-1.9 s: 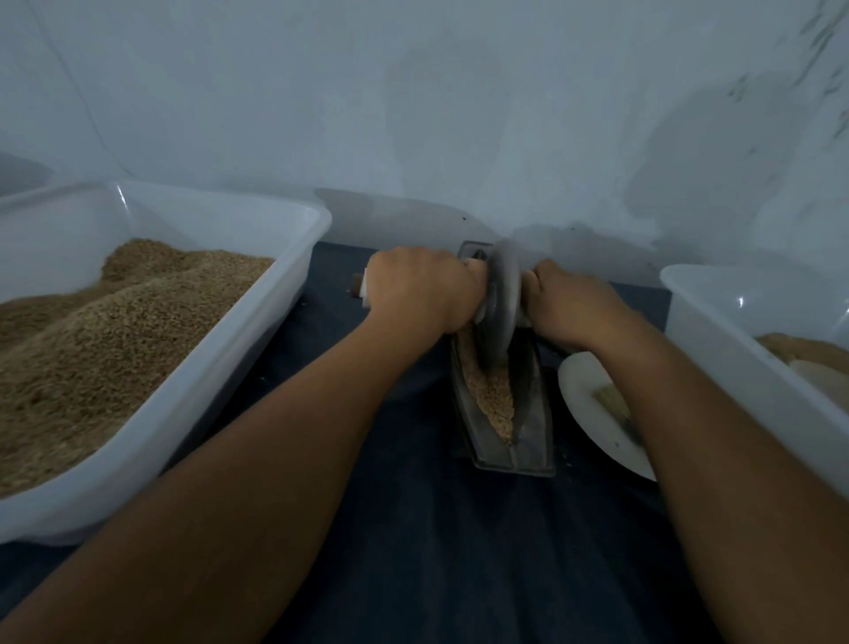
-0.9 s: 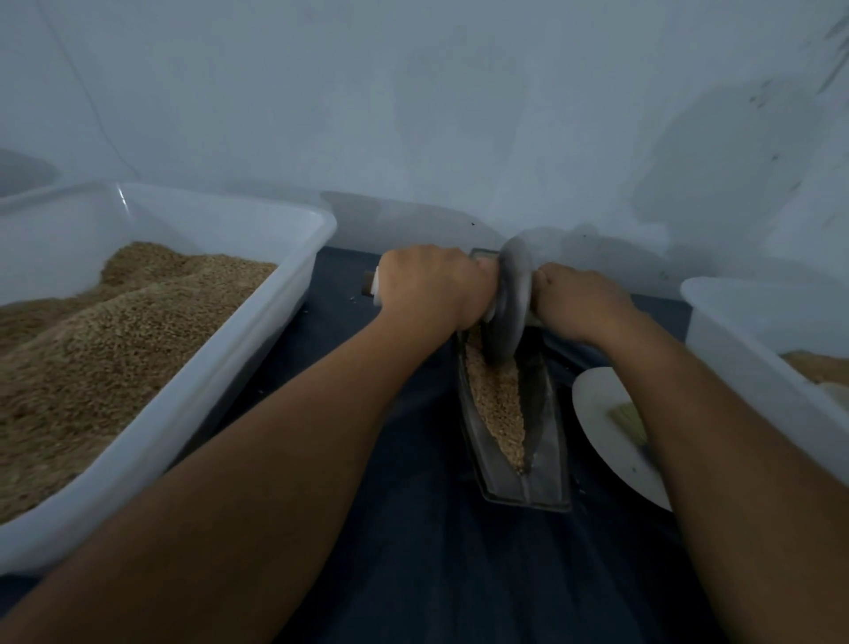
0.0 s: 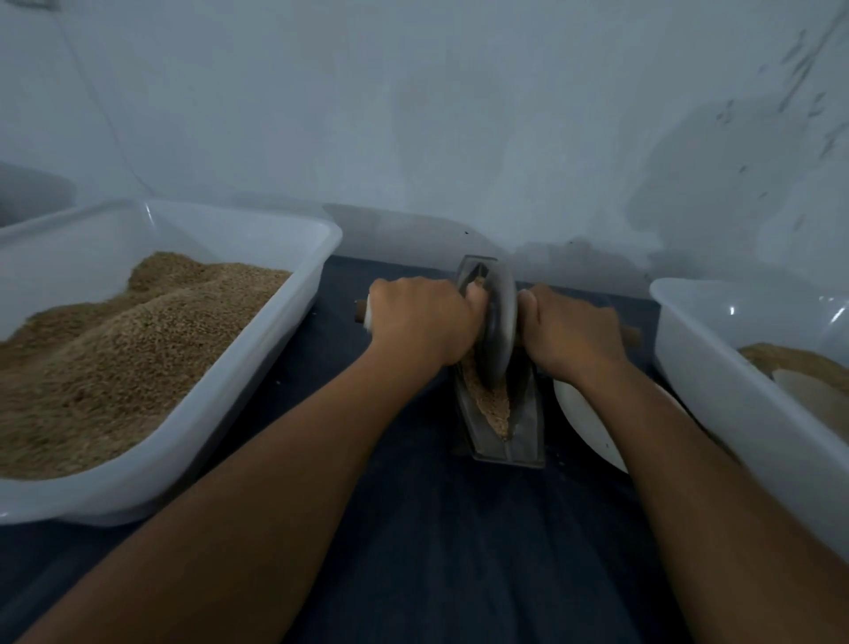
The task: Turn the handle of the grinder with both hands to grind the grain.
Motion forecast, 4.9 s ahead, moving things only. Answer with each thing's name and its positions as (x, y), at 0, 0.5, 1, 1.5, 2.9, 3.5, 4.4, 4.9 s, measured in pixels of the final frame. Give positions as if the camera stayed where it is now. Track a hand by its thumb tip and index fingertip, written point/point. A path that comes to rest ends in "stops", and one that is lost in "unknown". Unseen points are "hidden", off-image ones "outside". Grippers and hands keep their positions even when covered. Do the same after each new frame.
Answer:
metal grinding wheel with axle handles: (499, 325) (505, 337) (503, 326) (501, 314) (499, 293) (498, 305) (501, 336) (508, 347)
left hand: (477, 283)/(439, 321) (485, 296)/(443, 330) (483, 285)/(436, 325) (477, 267)/(441, 308) (475, 247)/(450, 281) (477, 263)/(441, 302) (482, 296)/(444, 322) (487, 302)/(445, 325)
right hand: (523, 290)/(532, 317) (530, 303)/(538, 331) (526, 294)/(532, 325) (523, 286)/(525, 313) (522, 276)/(526, 298) (522, 275)/(523, 304) (532, 303)/(540, 332) (535, 318)/(546, 346)

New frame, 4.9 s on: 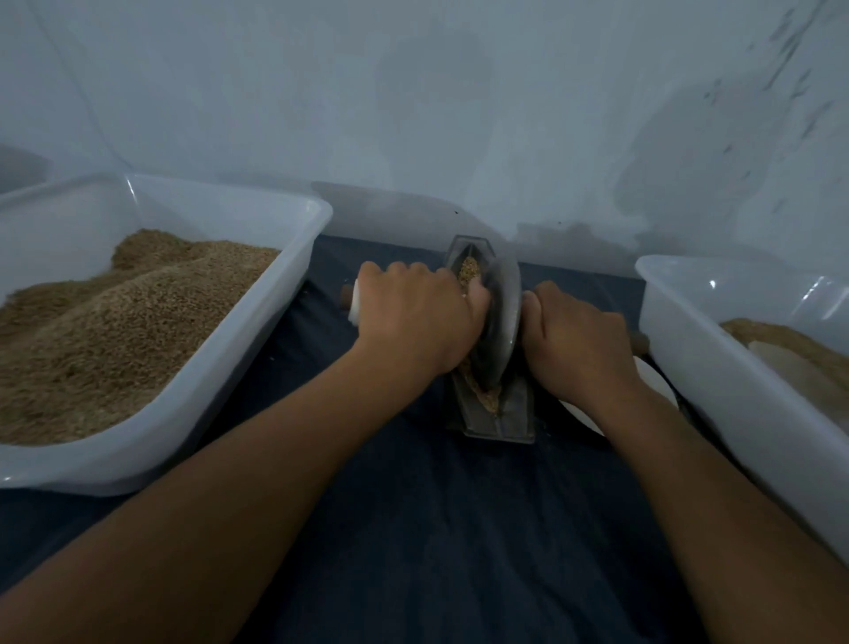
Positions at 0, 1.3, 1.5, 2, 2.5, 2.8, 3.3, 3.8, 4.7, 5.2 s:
metal grinding wheel with axle handles: (499, 321) (490, 291) (492, 286) (492, 273) (491, 270) (495, 273) (496, 289) (493, 306) (493, 309) (490, 292)
left hand: (479, 277)/(437, 301) (470, 244)/(435, 285) (470, 240)/(433, 279) (469, 230)/(437, 263) (466, 232)/(446, 260) (469, 234)/(458, 260) (472, 250)/(436, 264) (479, 267)/(440, 282) (480, 271)/(445, 285) (475, 250)/(434, 289)
right hand: (525, 293)/(536, 321) (510, 265)/(518, 297) (513, 264)/(515, 291) (508, 264)/(514, 283) (514, 270)/(516, 279) (512, 267)/(514, 278) (514, 258)/(513, 279) (519, 273)/(530, 302) (517, 277)/(533, 304) (511, 261)/(514, 291)

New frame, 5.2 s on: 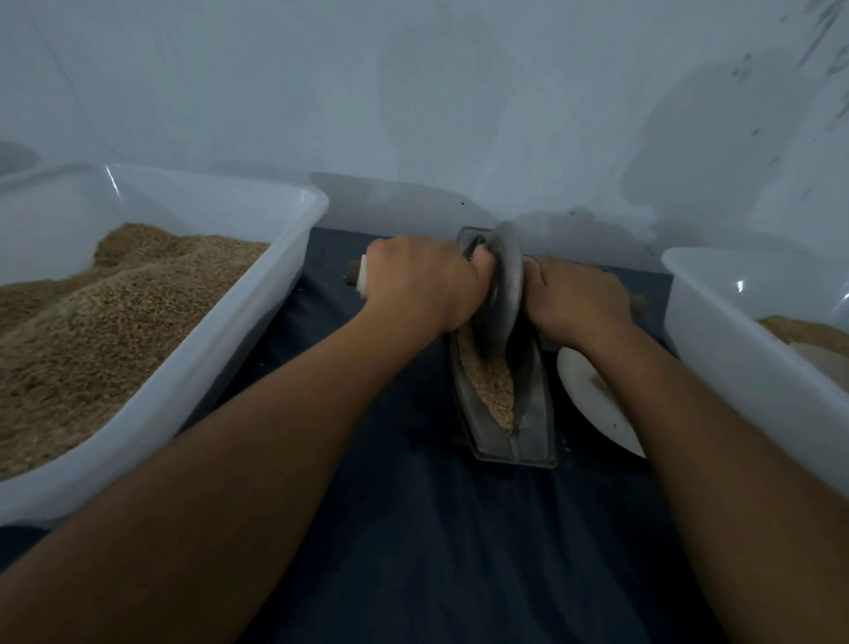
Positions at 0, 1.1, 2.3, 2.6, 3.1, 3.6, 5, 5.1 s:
metal grinding wheel with axle handles: (501, 289) (502, 266) (493, 297) (493, 301) (500, 307) (511, 329) (499, 286) (500, 282)
left hand: (486, 243)/(439, 287) (481, 221)/(444, 260) (478, 254)/(440, 294) (484, 262)/(435, 301) (484, 258)/(423, 302) (496, 275)/(418, 311) (479, 239)/(434, 271) (480, 235)/(437, 264)
right hand: (525, 254)/(527, 288) (521, 240)/(519, 267) (521, 256)/(534, 287) (514, 262)/(545, 301) (532, 260)/(563, 322) (537, 296)/(553, 348) (528, 245)/(540, 278) (526, 245)/(529, 272)

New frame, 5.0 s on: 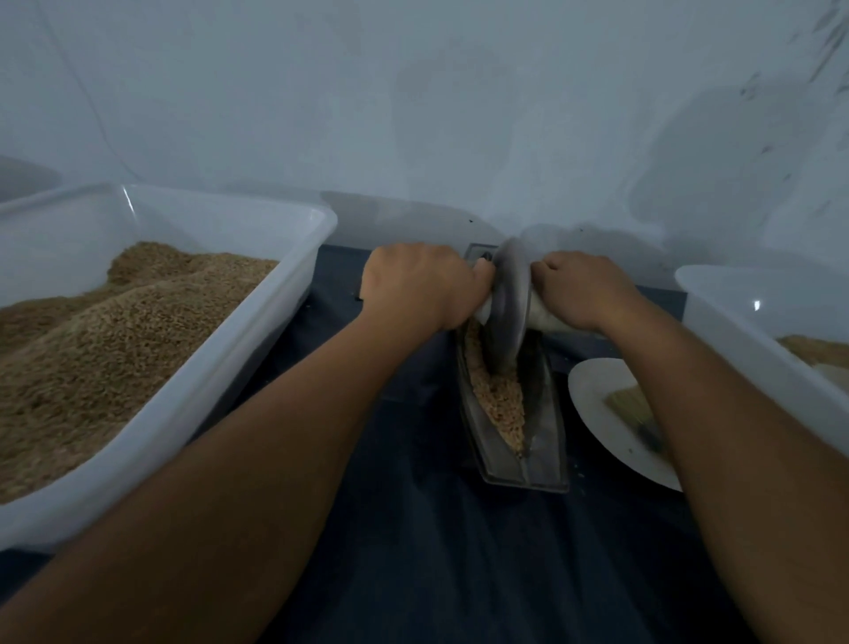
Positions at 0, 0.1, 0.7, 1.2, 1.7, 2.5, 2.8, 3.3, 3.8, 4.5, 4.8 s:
metal grinding wheel with axle handles: (508, 304) (509, 300) (513, 284) (513, 279) (508, 292) (508, 318) (519, 320) (513, 326) (521, 334) (531, 346) (535, 346)
left hand: (487, 257)/(442, 289) (488, 253)/(445, 282) (490, 235)/(449, 259) (491, 231)/(449, 259) (501, 243)/(451, 271) (487, 265)/(448, 297) (489, 275)/(448, 307) (491, 271)/(452, 310) (498, 284)/(459, 308) (512, 277)/(454, 331) (516, 265)/(451, 314)
right hand: (537, 263)/(549, 296) (535, 262)/(538, 289) (532, 262)/(534, 276) (530, 260)/(533, 279) (530, 268)/(532, 283) (550, 279)/(556, 313) (552, 283)/(538, 301) (565, 289)/(567, 322) (574, 310)/(572, 337) (585, 301)/(588, 357) (592, 294)/(600, 357)

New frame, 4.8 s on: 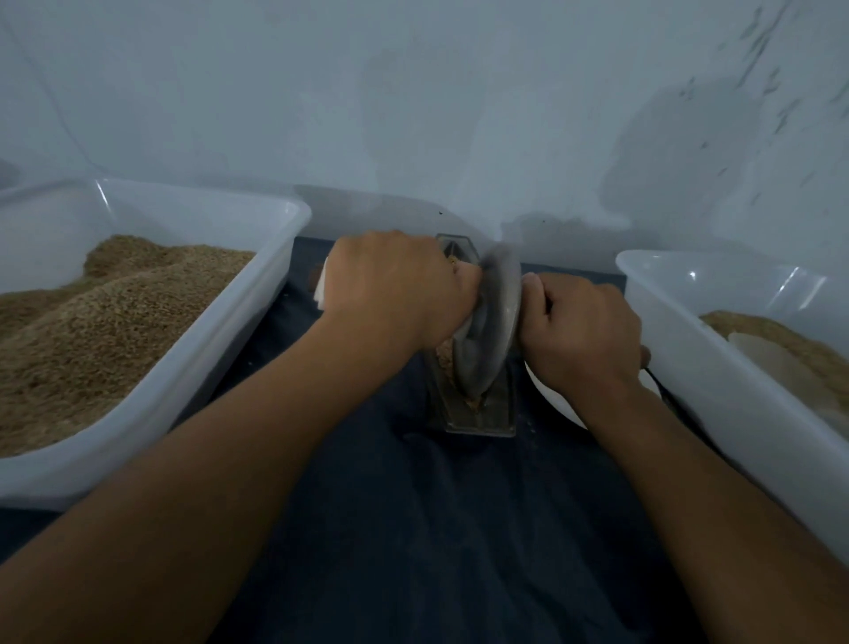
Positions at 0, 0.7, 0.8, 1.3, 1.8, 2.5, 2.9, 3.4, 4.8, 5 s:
metal grinding wheel with axle handles: (490, 320) (479, 316) (478, 311) (468, 299) (469, 283) (467, 278) (461, 283) (471, 297) stops
left hand: (471, 250)/(416, 294) (459, 259)/(416, 299) (457, 257)/(414, 296) (454, 243)/(421, 272) (453, 228)/(425, 257) (454, 223)/(424, 254) (445, 235)/(418, 269) (456, 248)/(423, 283) stops
right hand: (536, 275)/(545, 328) (518, 273)/(529, 320) (511, 269)/(525, 310) (497, 254)/(514, 284) (492, 241)/(509, 277) (488, 232)/(503, 268) (484, 233)/(500, 271) (502, 260)/(513, 291) (497, 261)/(511, 290) (495, 257)/(512, 285)

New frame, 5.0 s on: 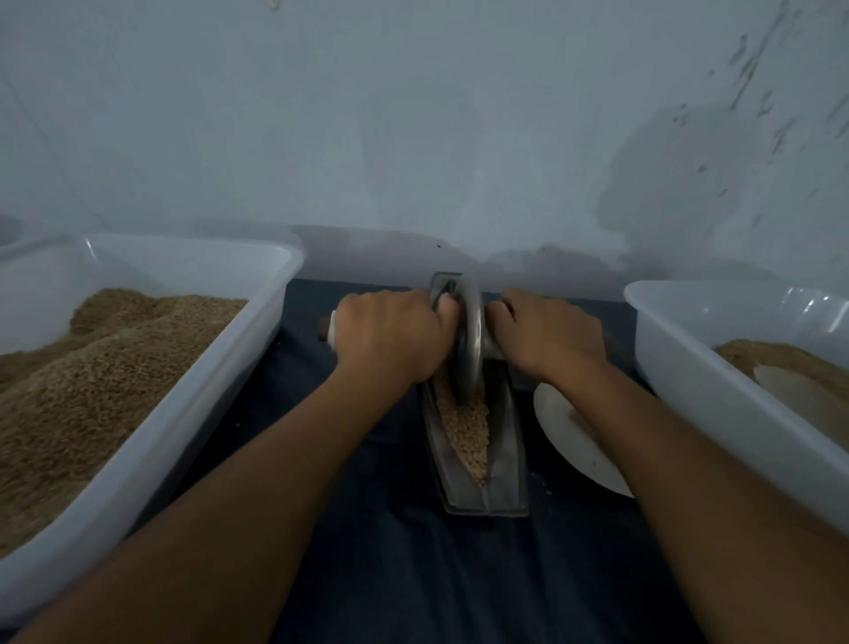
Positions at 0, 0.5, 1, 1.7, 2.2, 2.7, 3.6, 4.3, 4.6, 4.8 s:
metal grinding wheel with axle handles: (467, 340) (471, 320) (472, 306) (473, 318) (471, 340) (475, 357) (469, 336) (468, 312) (466, 313) (476, 316)
left hand: (448, 291)/(417, 328) (452, 272)/(420, 309) (450, 264)/(421, 301) (452, 274)/(425, 309) (456, 301)/(425, 318) (464, 321)/(424, 329) (449, 293)/(419, 324) (446, 270)/(419, 311) (443, 273)/(416, 313) (452, 275)/(424, 309)
right hand: (496, 297)/(516, 325) (494, 283)/(505, 314) (488, 276)/(495, 300) (499, 283)/(507, 314) (503, 300)/(516, 334) (511, 327)/(526, 356) (497, 297)/(512, 323) (486, 276)/(498, 309) (485, 275)/(499, 307) (494, 284)/(505, 317)

